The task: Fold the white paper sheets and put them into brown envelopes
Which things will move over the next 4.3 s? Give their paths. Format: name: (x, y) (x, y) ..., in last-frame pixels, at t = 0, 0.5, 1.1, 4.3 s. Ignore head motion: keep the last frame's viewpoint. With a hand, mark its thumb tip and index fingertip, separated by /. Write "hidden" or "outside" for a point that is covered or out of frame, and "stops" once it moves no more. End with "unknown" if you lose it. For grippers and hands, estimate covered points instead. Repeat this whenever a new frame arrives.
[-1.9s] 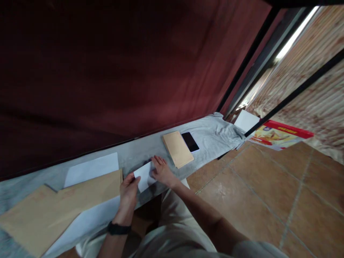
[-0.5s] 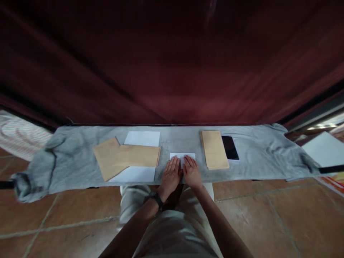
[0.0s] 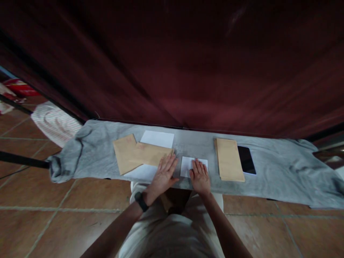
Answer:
brown envelope: (154, 155) (153, 155) (156, 157) (206, 209)
left hand: (175, 177)/(177, 159) (152, 168)/(163, 149) (156, 169)/(164, 148) (184, 191)/(208, 203)
right hand: (191, 171)/(193, 161) (191, 171)/(192, 161) (191, 168)/(190, 158) (179, 184)/(182, 171)

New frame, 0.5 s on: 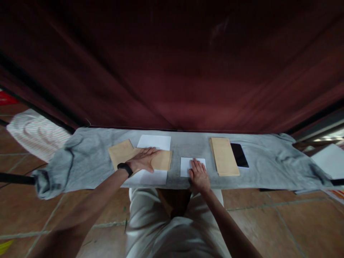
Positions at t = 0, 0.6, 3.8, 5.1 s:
brown envelope: (152, 159) (156, 160) (210, 203) (216, 215)
left hand: (152, 172)/(161, 152) (156, 173)/(163, 151) (187, 191)/(211, 199) (190, 192)/(215, 208)
right hand: (191, 171)/(191, 162) (191, 168)/(189, 159) (182, 184)/(183, 172) (190, 190)/(185, 176)

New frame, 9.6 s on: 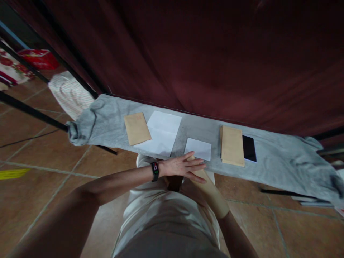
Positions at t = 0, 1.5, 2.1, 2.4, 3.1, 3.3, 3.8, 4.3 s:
brown envelope: (208, 186) (184, 168) (156, 135) stops
left hand: (185, 165)/(203, 182) (176, 171)/(195, 161) (152, 144)/(162, 127) (151, 144)/(160, 127) (172, 150)/(173, 132) (187, 158)/(184, 145) (189, 150)/(189, 147) (188, 151)/(187, 149)

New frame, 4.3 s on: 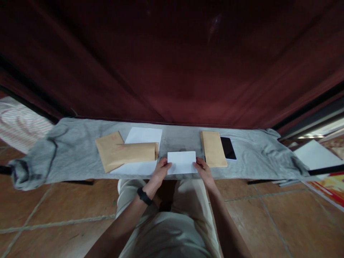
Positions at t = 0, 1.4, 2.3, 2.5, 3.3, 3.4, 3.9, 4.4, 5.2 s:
folded white paper: (182, 162) (175, 169) (181, 164) (181, 164) (187, 165) (187, 166) (186, 166) (184, 165) (180, 162)
brown envelope: (136, 153) (136, 153) (137, 152) (136, 150) (141, 158) (143, 159) (147, 160) (149, 160) (158, 160)
left hand: (173, 165)/(172, 163) (167, 165)/(167, 167) (142, 165)/(150, 143) (144, 162)/(152, 142) (154, 169)/(166, 150) (155, 170)/(167, 151) (158, 170)/(166, 151) (159, 170)/(161, 150) (166, 170)/(167, 150)
right hand: (194, 163)/(194, 160) (185, 170)/(183, 167) (189, 166)/(188, 164) (189, 167)/(188, 165) (194, 169)/(192, 168) (194, 169)/(192, 169) (193, 169)/(192, 169) (194, 166)/(192, 167) (187, 163)/(184, 162)

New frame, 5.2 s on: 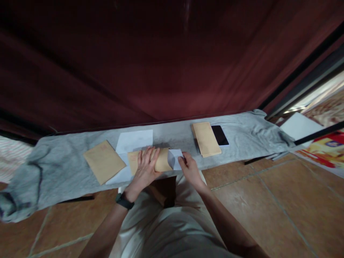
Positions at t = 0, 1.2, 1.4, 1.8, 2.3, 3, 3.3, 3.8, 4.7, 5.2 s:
folded white paper: (173, 159) (180, 159) (181, 160) hidden hidden hidden hidden hidden hidden hidden
brown envelope: (150, 161) (162, 159) (164, 154) (174, 144) (179, 141) (174, 143) stops
left hand: (162, 169)/(158, 150) (169, 168)/(170, 148) (169, 165)/(172, 147) (173, 161)/(165, 154) (177, 158)/(166, 147) (168, 160)/(165, 150) (179, 150)/(178, 141) (178, 142)/(175, 135) (172, 164)/(174, 159) (171, 160)/(173, 158)
right hand: (180, 158)/(177, 158) (183, 160)/(183, 152) (182, 158)/(181, 156) (185, 154)/(188, 156) (181, 154)/(183, 155) (183, 163)/(179, 156) (182, 164)/(178, 157) (184, 164)/(178, 157) (183, 161)/(179, 158) (183, 157)/(181, 156)

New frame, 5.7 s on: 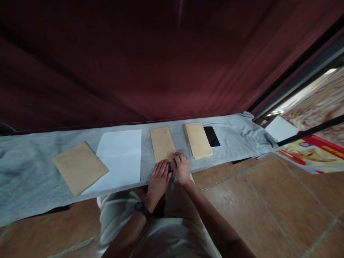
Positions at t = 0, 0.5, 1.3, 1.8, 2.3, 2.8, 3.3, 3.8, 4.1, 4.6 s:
brown envelope: (163, 144) (163, 144) (163, 144) (163, 144) (163, 144) (163, 143) (172, 142) (169, 147) stops
left hand: (169, 174)/(170, 164) (167, 176)/(168, 163) (166, 173)/(166, 162) (162, 174)/(160, 163) (161, 171)/(160, 163) (162, 159)/(159, 151) (166, 160)/(163, 157) (160, 164)/(160, 158) (159, 163)/(161, 159) (174, 144)/(175, 136)
right hand: (172, 161)/(170, 157) (169, 169)/(167, 160) (169, 169)/(168, 160) (168, 169)/(167, 161) (174, 168)/(173, 158) (173, 165)/(172, 155) (170, 159)/(168, 164) (172, 166)/(168, 166) (172, 171)/(169, 161) (170, 171)/(168, 161)

